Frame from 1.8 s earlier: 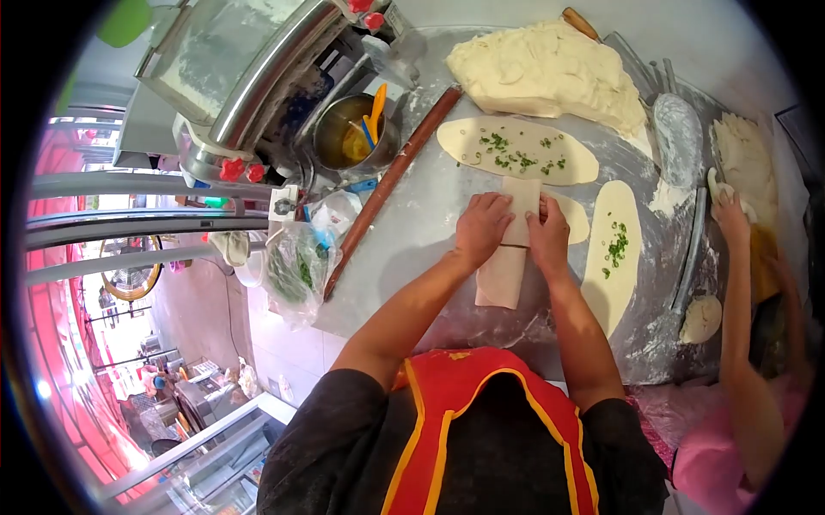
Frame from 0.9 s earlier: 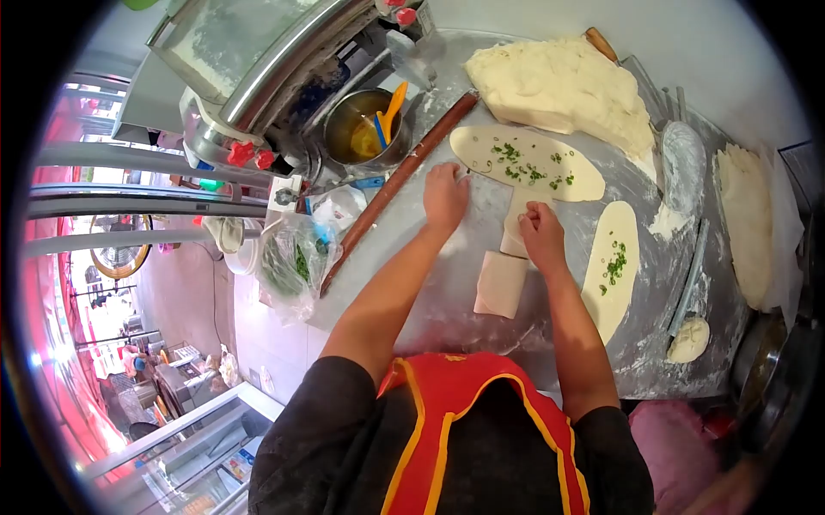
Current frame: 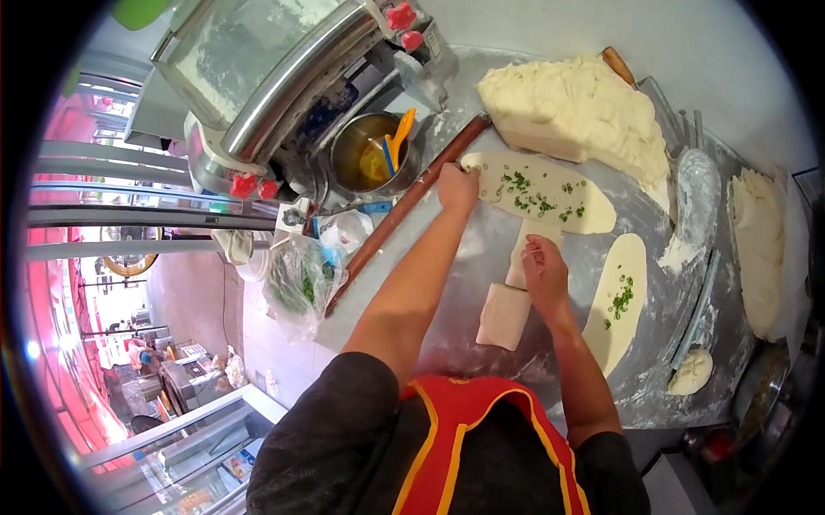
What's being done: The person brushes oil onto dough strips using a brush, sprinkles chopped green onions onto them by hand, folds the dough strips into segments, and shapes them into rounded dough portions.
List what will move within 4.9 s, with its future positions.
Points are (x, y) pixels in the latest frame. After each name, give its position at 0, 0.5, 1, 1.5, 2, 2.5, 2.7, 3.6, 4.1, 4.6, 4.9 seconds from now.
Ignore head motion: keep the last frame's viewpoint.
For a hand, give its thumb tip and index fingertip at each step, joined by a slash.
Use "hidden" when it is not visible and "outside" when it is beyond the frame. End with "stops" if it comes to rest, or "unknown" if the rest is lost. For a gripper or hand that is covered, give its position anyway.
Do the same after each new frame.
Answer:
dough piece with green onions: (538, 193) (558, 195) (563, 192) (557, 192) (569, 197) (564, 194) stops
left hand: (474, 173)/(464, 172) (528, 195)/(524, 190) (509, 178)/(501, 176) (542, 187)/(541, 178) (555, 202)/(559, 187) (556, 204)/(566, 193) (525, 174)/(526, 163) (538, 159)/(530, 157) (580, 207)/(576, 206) (602, 325)/(615, 319) (592, 335)/(606, 330)
right hand: (529, 254)/(531, 238) (539, 223)/(535, 203) (516, 192)/(515, 178) (552, 182)/(549, 181) (596, 205)/(602, 195) (581, 194)/(585, 192) (559, 193)/(561, 187) (648, 327)/(649, 318) (647, 328)/(651, 312) (603, 363)/(612, 343) (633, 348)/(641, 330)

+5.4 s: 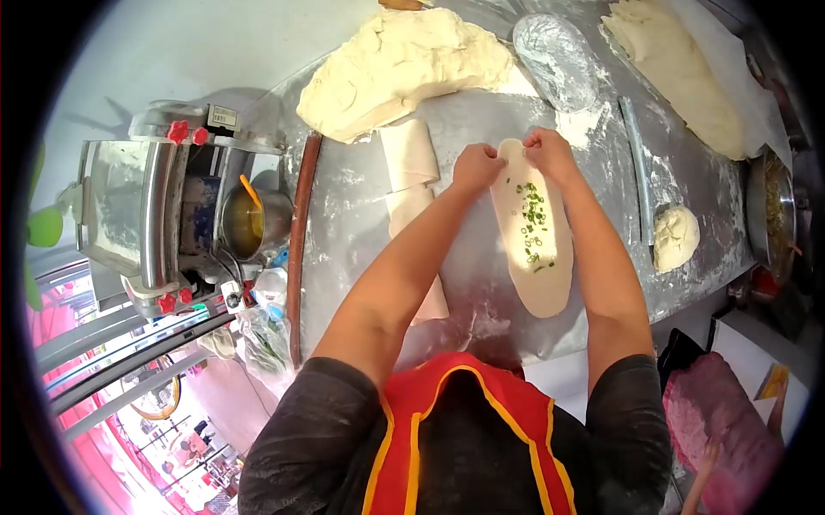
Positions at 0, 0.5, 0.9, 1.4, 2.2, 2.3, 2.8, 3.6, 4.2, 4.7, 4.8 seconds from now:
dough piece with green onions: (532, 225) (536, 247) (538, 252) (544, 272) (545, 278) (547, 287) (549, 309) (472, 313) (472, 312) (476, 295) (477, 281)
left hand: (501, 161)/(492, 157) (515, 233)/(518, 224) (510, 210)/(505, 194) (520, 266)/(524, 258) (521, 262)/(520, 244) (524, 276)/(529, 258) (542, 312)/(538, 294) (473, 321)/(472, 309) (472, 318)/(468, 312) (477, 298)/(479, 288) (480, 290)/(470, 275)
right hand: (524, 153)/(527, 143) (566, 222)/(560, 210) (541, 204)/(537, 185) (567, 259)/(561, 251) (561, 255)/(553, 239) (568, 270)/(562, 258) (561, 311)/(563, 290) (513, 297)/(537, 265) (526, 205)/(537, 169) (531, 249)/(537, 216) (522, 269)/(524, 241)

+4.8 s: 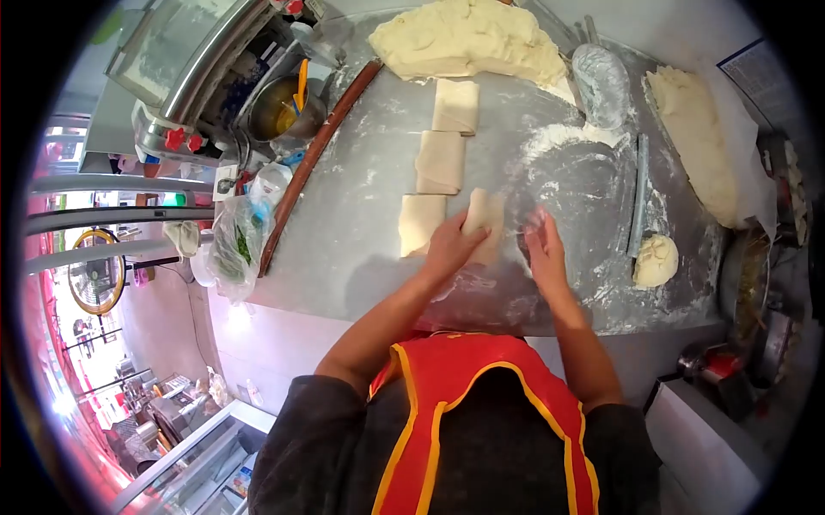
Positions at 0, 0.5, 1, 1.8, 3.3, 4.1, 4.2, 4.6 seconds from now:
dough piece with green onions: (485, 227) (524, 224) (513, 238) (520, 226) (520, 227) (522, 229) (522, 229) (532, 231)
left hand: (488, 232)/(479, 220) (507, 236)/(498, 209) (517, 217)/(520, 183) (522, 195)/(514, 188) (500, 207)/(490, 198) (511, 260)/(521, 241) (509, 259)/(518, 244) (520, 233)/(524, 217)
right hand: (529, 227)/(535, 207) (538, 221)/(547, 209) (511, 204)/(528, 179) (538, 207)/(543, 197) (537, 214)/(543, 214) (525, 250)/(529, 231) (529, 251)/(532, 236) (550, 252)/(528, 246)

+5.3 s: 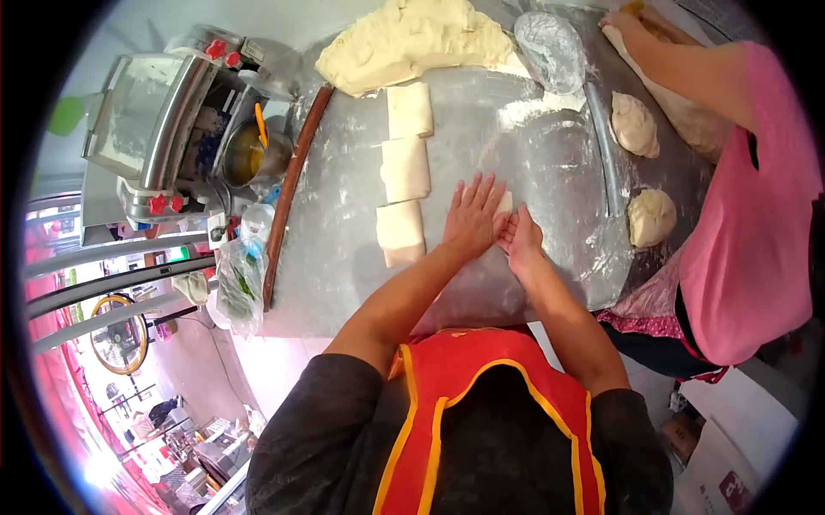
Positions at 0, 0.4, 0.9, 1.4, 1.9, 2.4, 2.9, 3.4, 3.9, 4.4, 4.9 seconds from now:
folded dough piece: (405, 169) (405, 169) (405, 169) (405, 169) (405, 169) (409, 153) (496, 158) (476, 236) (478, 218) (483, 234) (484, 229)
dough piece with green onions: (498, 207) (498, 213) (488, 231) (480, 237) (470, 104) (473, 78) stops
left hand: (503, 214)/(501, 184) (508, 218)/(504, 184) (462, 239)/(448, 218) (473, 232)/(466, 223) (388, 176)/(377, 173) (428, 152)/(414, 146) (476, 170)/(465, 150) (486, 213)/(480, 181) (489, 249)/(483, 215) (472, 212)/(468, 199) (483, 247)/(481, 220)
right hand: (525, 204)/(500, 215) (518, 178)/(503, 194) (505, 230)/(512, 220) (477, 222)/(486, 204) (463, 127)/(462, 101) (443, 143)/(433, 148) (502, 169)/(509, 163) (475, 216)/(485, 182) (475, 259)/(487, 222) (488, 208)/(487, 198) (492, 233)/(490, 211)

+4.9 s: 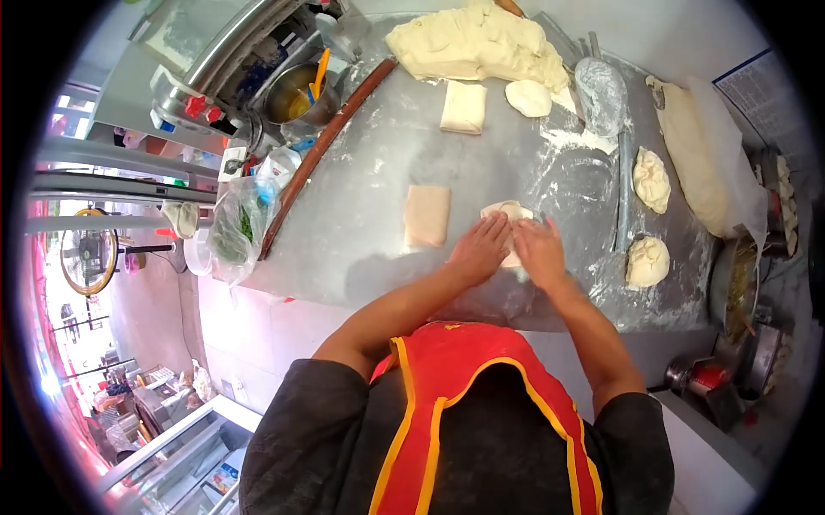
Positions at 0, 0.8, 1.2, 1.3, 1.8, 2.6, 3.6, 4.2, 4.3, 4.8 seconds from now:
folded dough piece: (508, 232) (515, 210) (517, 216) (514, 221) (516, 222) (503, 214) (497, 215) (489, 230) (493, 231) (496, 235)
left hand: (503, 248)/(507, 223) (488, 206)/(477, 193) (513, 202)/(511, 192) (503, 223)/(509, 206) (502, 213)/(504, 196) (519, 220)/(525, 193) (483, 214)/(479, 186) (488, 231)/(478, 210) (487, 230)/(478, 211) (498, 201)/(495, 180)
right hand: (516, 237)/(519, 217) (540, 217)/(546, 222) (530, 213)/(534, 198) (525, 231)/(528, 211) (531, 241)/(533, 230) (557, 235)/(527, 233) (519, 219)/(522, 209) (497, 210)/(505, 202) (505, 211)/(512, 199) (513, 235)/(518, 226)

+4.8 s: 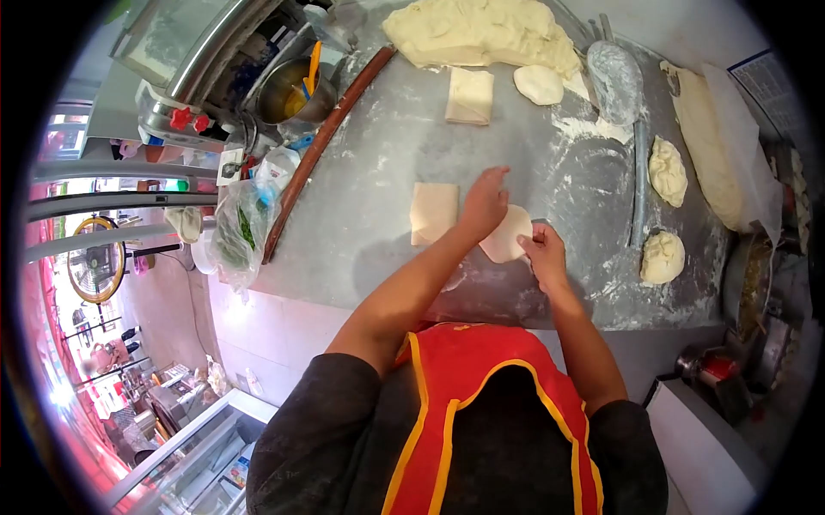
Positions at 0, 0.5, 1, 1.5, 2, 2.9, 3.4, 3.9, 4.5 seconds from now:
folded dough piece: (433, 212) (433, 212) (433, 212) (437, 213) (382, 235) (511, 185) (508, 201) (505, 215) (498, 224)
folded dough piece: (507, 233) (509, 231) (505, 228) (496, 220) (383, 179) (367, 181) stops
left hand: (509, 198)/(505, 175) (527, 241)/(529, 208) (531, 242)/(543, 214) (439, 208)/(426, 203) (377, 233)/(378, 220) (501, 193)/(496, 163) (503, 216)/(500, 184) (498, 232)/(498, 197) (496, 195)/(492, 184)
right hand: (525, 233)/(530, 223) (549, 200)/(532, 211) (557, 221)/(550, 221) (488, 236)/(500, 201) (456, 168)/(472, 136) (536, 213)/(539, 192) (505, 214)/(517, 187) (490, 231)/(506, 198) (511, 203)/(515, 194)

